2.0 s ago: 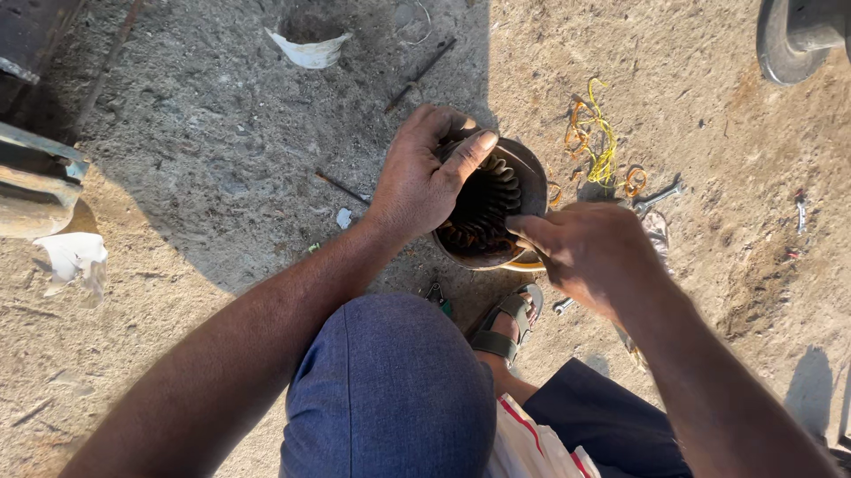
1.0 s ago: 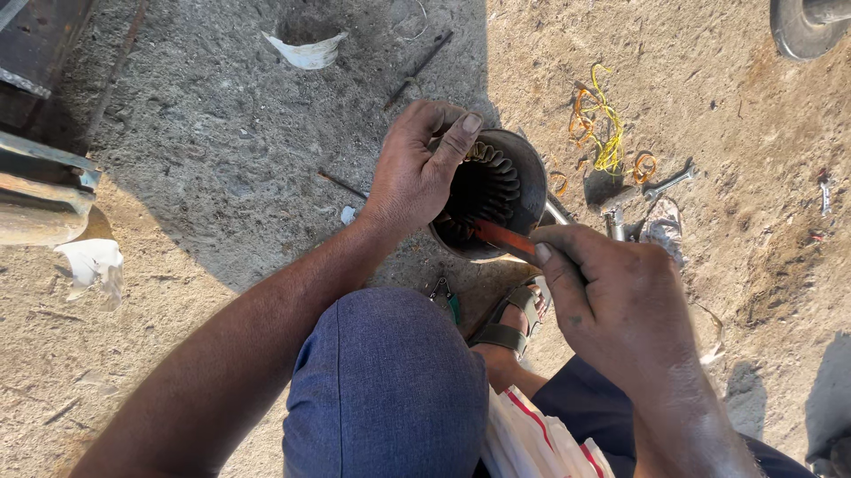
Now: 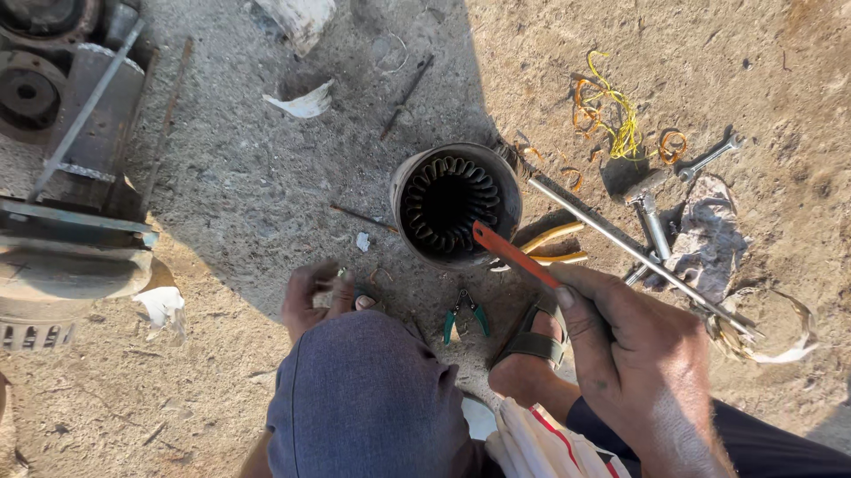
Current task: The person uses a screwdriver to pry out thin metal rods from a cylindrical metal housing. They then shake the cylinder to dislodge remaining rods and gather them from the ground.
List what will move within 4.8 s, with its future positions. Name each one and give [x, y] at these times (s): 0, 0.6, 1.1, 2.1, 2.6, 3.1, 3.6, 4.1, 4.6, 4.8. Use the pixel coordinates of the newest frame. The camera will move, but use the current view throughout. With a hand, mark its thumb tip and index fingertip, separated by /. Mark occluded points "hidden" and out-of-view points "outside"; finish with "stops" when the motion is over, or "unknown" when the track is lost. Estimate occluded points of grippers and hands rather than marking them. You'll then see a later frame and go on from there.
cylindrical steel motor housing: [455, 206] [462, 209] [488, 121] [486, 23] [492, 9] [494, 6] [489, 7] [491, 3] [503, 6] outside
orange hacksaw blade tool: [521, 260] [549, 262] [543, 186] stops
bunch of thin rusty rods: hidden hidden hidden [447, 66] [440, 79] [454, 105] [439, 91] [436, 87] [449, 110] [414, 122]
thin rusty rod: hidden hidden hidden [387, 107] [389, 108] [373, 176] stops
left hand: [352, 270]/[334, 262] [457, 269]/[435, 249] [485, 161]/[472, 101] [474, 122]/[457, 128] [458, 111]/[457, 100] [450, 136]/[447, 140] [467, 139]/[460, 138] [458, 138]/[442, 121] [443, 155]/[430, 146] [416, 177]/[395, 162]
right hand: [569, 293]/[568, 270] [576, 260]/[573, 253] [523, 184]/[576, 112] [508, 104]/outside [507, 95]/[495, 2] [509, 97]/[494, 9] [517, 101]/[494, 15] [512, 98]/[493, 9] [529, 99]/[504, 11] [519, 96]/[493, 14]

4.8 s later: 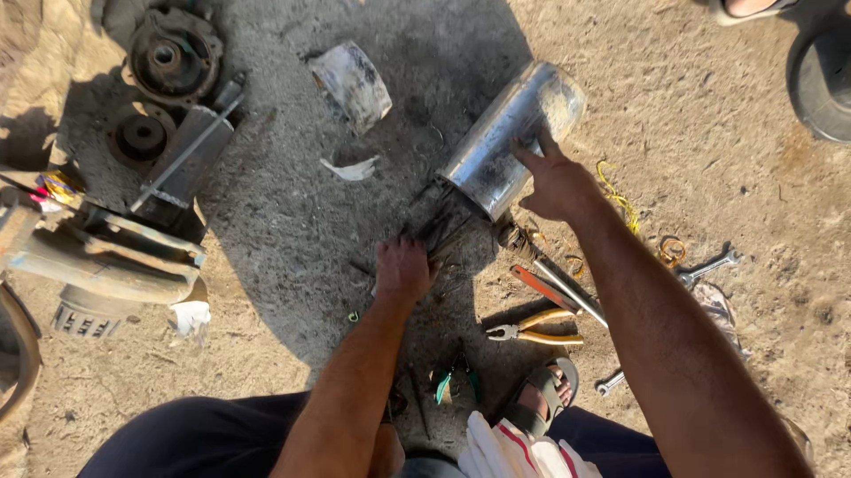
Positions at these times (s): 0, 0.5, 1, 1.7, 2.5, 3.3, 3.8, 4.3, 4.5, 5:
bunch of thin rusty rods: [435, 228] [408, 252] [408, 252] [408, 252] [408, 252] [408, 252] [408, 252] [440, 230] [433, 245] [441, 258]
left hand: [435, 266]/[419, 251] [461, 204]/[454, 206] [440, 216]/[426, 218] [465, 192]/[457, 186] [472, 196]/[454, 190] [439, 209]/[447, 208] [466, 197]/[468, 201] [417, 222]/[427, 224] [436, 227]/[436, 230] [491, 198]/[488, 184]

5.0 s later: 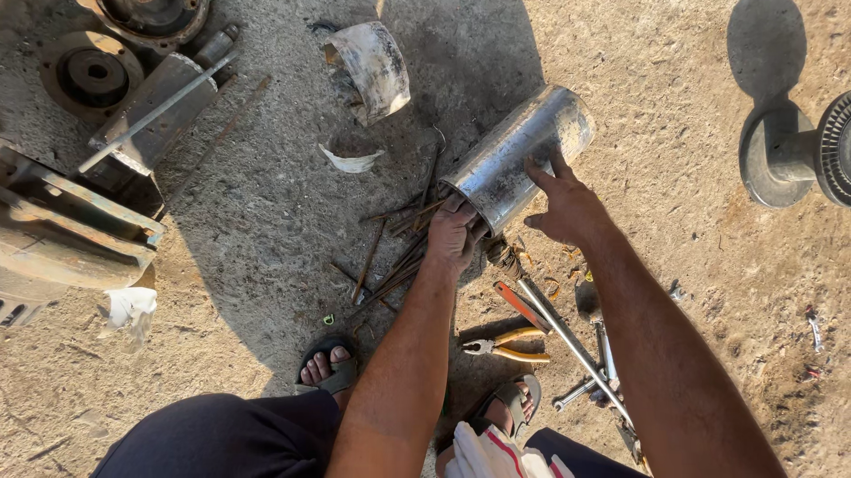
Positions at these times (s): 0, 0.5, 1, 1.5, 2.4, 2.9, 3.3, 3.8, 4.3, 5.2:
cylindrical steel motor housing: [517, 158] [520, 162] [524, 170] [538, 168] [528, 164] [507, 149] [491, 145] [494, 140] [490, 140] [496, 136]
left hand: [478, 207]/[475, 192] [488, 220]/[486, 211] [491, 231]/[489, 220] [469, 212]/[455, 192] [443, 222]/[434, 209] [468, 226]/[446, 193] [468, 207]/[462, 205] [462, 183]/[451, 175] [402, 230]/[401, 232] [469, 197]/[465, 198]
right hand: [526, 228]/[528, 166] [531, 231]/[531, 167] [532, 233]/[533, 168] [551, 237]/[547, 174] [537, 232]/[529, 169] [523, 219]/[522, 156] [520, 204]/[512, 142] [505, 195]/[502, 129] [508, 198]/[504, 133] [505, 182]/[516, 117]

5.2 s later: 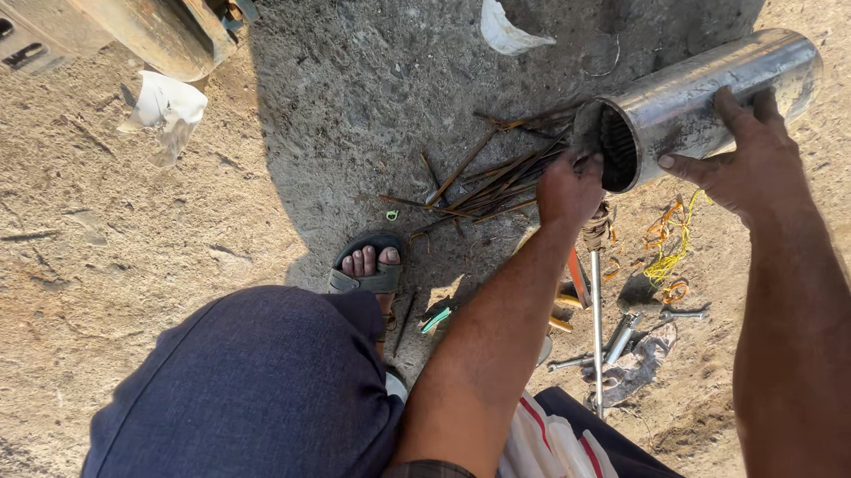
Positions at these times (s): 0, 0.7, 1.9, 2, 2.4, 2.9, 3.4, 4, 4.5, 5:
cylindrical steel motor housing: [694, 108] [704, 142] [749, 180] [749, 180] [760, 155] [743, 120] [764, 78] [734, 140] [718, 180] [743, 150]
left hand: [601, 159]/[588, 154] [575, 169]/[566, 161] [529, 225]/[516, 210] [527, 224]/[515, 209] [579, 222]/[575, 214] [598, 194]/[591, 188] [608, 184]/[579, 173] [670, 223]/[649, 219] [622, 161]/[630, 174] [683, 206]/[669, 185]
right hand: [664, 168]/[729, 97] [646, 197]/[712, 125] [654, 271]/[699, 230] [661, 262]/[712, 225] [655, 224]/[720, 172] [659, 207]/[715, 130] [705, 149]/[779, 88] [825, 160]/[806, 169] [805, 176]/[812, 175] [841, 140]/[841, 161]

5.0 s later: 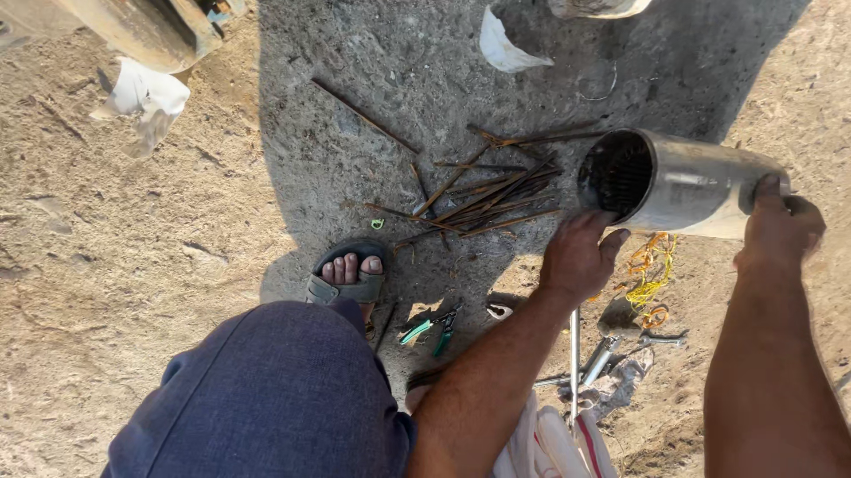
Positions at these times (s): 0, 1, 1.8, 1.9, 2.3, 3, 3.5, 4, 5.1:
cylindrical steel motor housing: [681, 183] [683, 161] [674, 153] [667, 157] [676, 153] [659, 161] [637, 150] [651, 152] [662, 152]
left hand: [625, 233]/[614, 213] [566, 185]/[561, 156] [560, 169]/[571, 145] [558, 166]/[566, 153] [535, 177]/[536, 164] [556, 174]/[565, 171] [782, 404]/[782, 422] [537, 195]/[536, 171] [573, 174]/[576, 148]
right hand: [768, 179]/[769, 198] [747, 166]/[796, 148] [732, 127]/[771, 110] [726, 131]/[763, 115] [741, 120]/[774, 102] [723, 133]/[754, 119] [711, 133]/[731, 116] [723, 130]/[748, 107] [734, 124]/[759, 99]

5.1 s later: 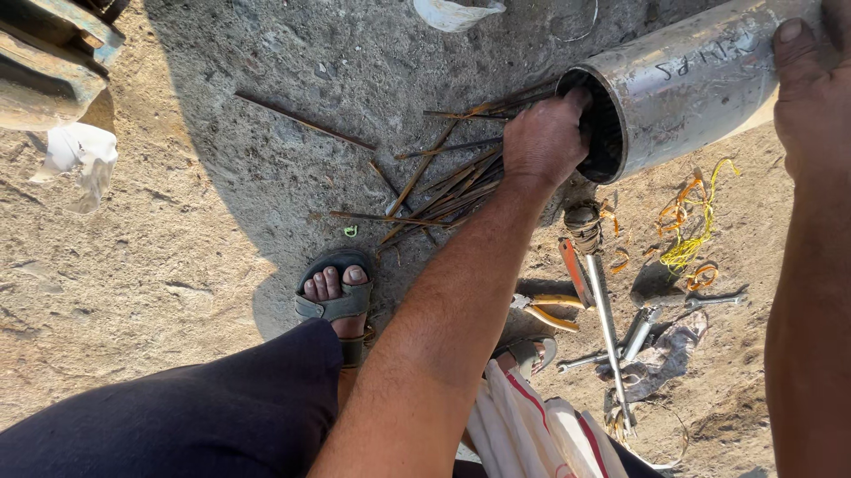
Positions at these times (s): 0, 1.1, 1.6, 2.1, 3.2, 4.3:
cylindrical steel motor housing: [691, 88] [704, 113] [649, 182] [686, 177] [759, 213] [782, 185]
orange hacksaw blade tool: [576, 272] [576, 272] [576, 272] [576, 272] [639, 261] [752, 281]
left hand: [583, 131]/[584, 99] [641, 152]/[608, 161] [647, 82]/[630, 73] [697, 305]/[734, 252] [797, 185]/[850, 164] [846, 149]/outside
right hand: [787, 35]/outside [771, 111]/[834, 97] [648, 259]/[656, 259] [629, 278]/[631, 270] [648, 300]/[647, 289] [796, 293]/[801, 301]

